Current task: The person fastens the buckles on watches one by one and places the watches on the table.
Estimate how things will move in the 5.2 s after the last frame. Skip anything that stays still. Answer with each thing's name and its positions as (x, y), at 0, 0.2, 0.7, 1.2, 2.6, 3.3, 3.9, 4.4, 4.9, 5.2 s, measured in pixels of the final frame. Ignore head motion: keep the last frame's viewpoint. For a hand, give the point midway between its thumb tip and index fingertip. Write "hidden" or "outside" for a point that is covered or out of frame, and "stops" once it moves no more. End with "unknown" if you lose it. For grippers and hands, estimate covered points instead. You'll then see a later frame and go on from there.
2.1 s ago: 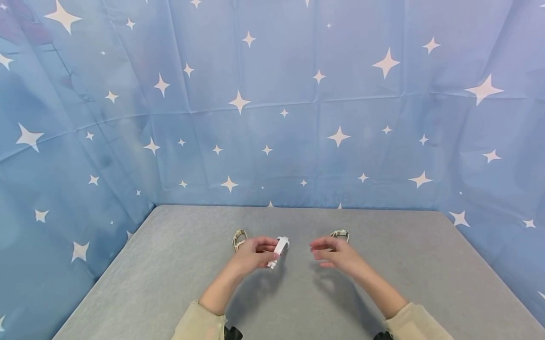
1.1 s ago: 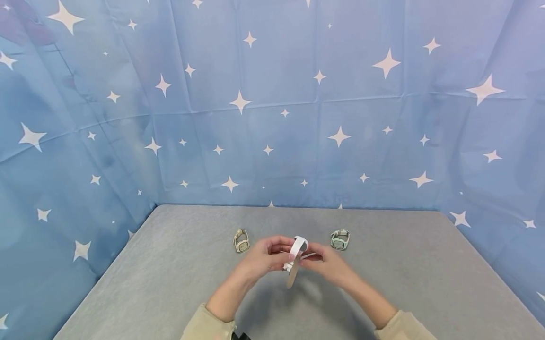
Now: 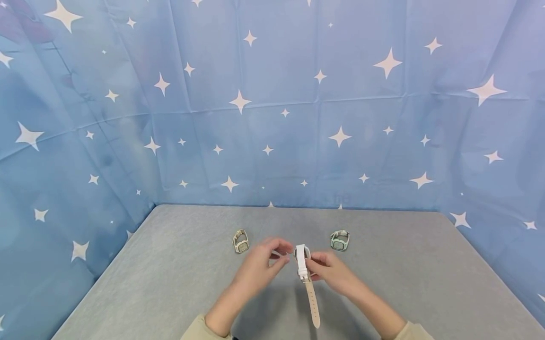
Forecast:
left hand: (299, 256) (306, 262) (310, 271) (304, 263) (298, 255) (297, 260) (295, 257) (294, 257) stops
right hand: (308, 267) (307, 268) (306, 271) (311, 278) (317, 277) (319, 274) (320, 276) (321, 279) (326, 277) (329, 277)

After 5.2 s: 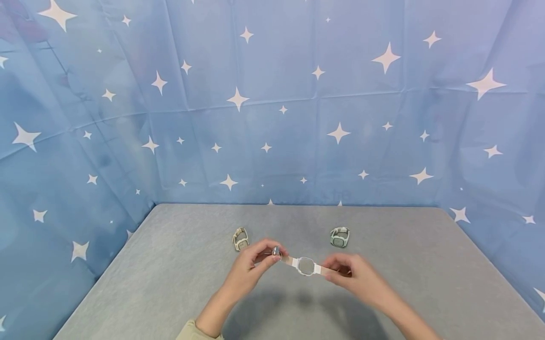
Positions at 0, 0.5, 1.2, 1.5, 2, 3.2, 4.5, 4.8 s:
left hand: (289, 255) (289, 255) (287, 256) (287, 255) (288, 253) (293, 246) (306, 246) (307, 247)
right hand: (328, 274) (335, 274) (343, 269) (345, 267) (346, 263) (337, 251) (320, 251) (318, 253)

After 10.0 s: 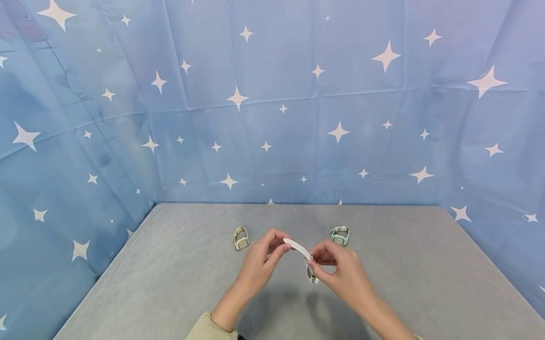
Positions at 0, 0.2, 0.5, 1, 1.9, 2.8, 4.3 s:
left hand: (298, 244) (299, 244) (300, 245) (308, 254) (313, 262) stops

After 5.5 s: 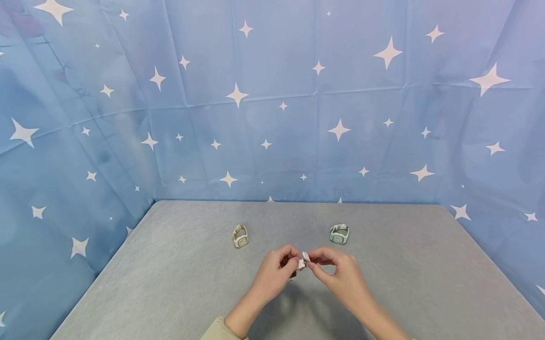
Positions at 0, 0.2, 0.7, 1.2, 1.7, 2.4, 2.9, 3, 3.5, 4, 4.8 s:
white strap watch: (301, 264) (300, 265) (301, 265) (297, 270) (296, 278) (296, 279) (297, 273) stops
left hand: (308, 262) (307, 263) (309, 266) (309, 267) (313, 271) (314, 272) (312, 269) (312, 269) (313, 271) (311, 268) (308, 266)
right hand: (314, 262) (313, 263) (313, 264) (312, 269) (311, 275) (310, 275) (312, 268) (312, 267) (310, 259) stops

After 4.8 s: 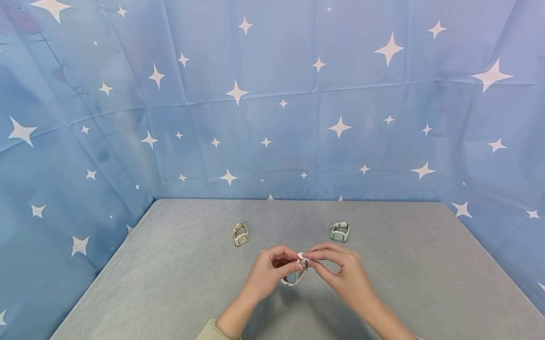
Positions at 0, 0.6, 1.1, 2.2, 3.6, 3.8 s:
white strap watch: (296, 271) (295, 271) (297, 274) (303, 268) stops

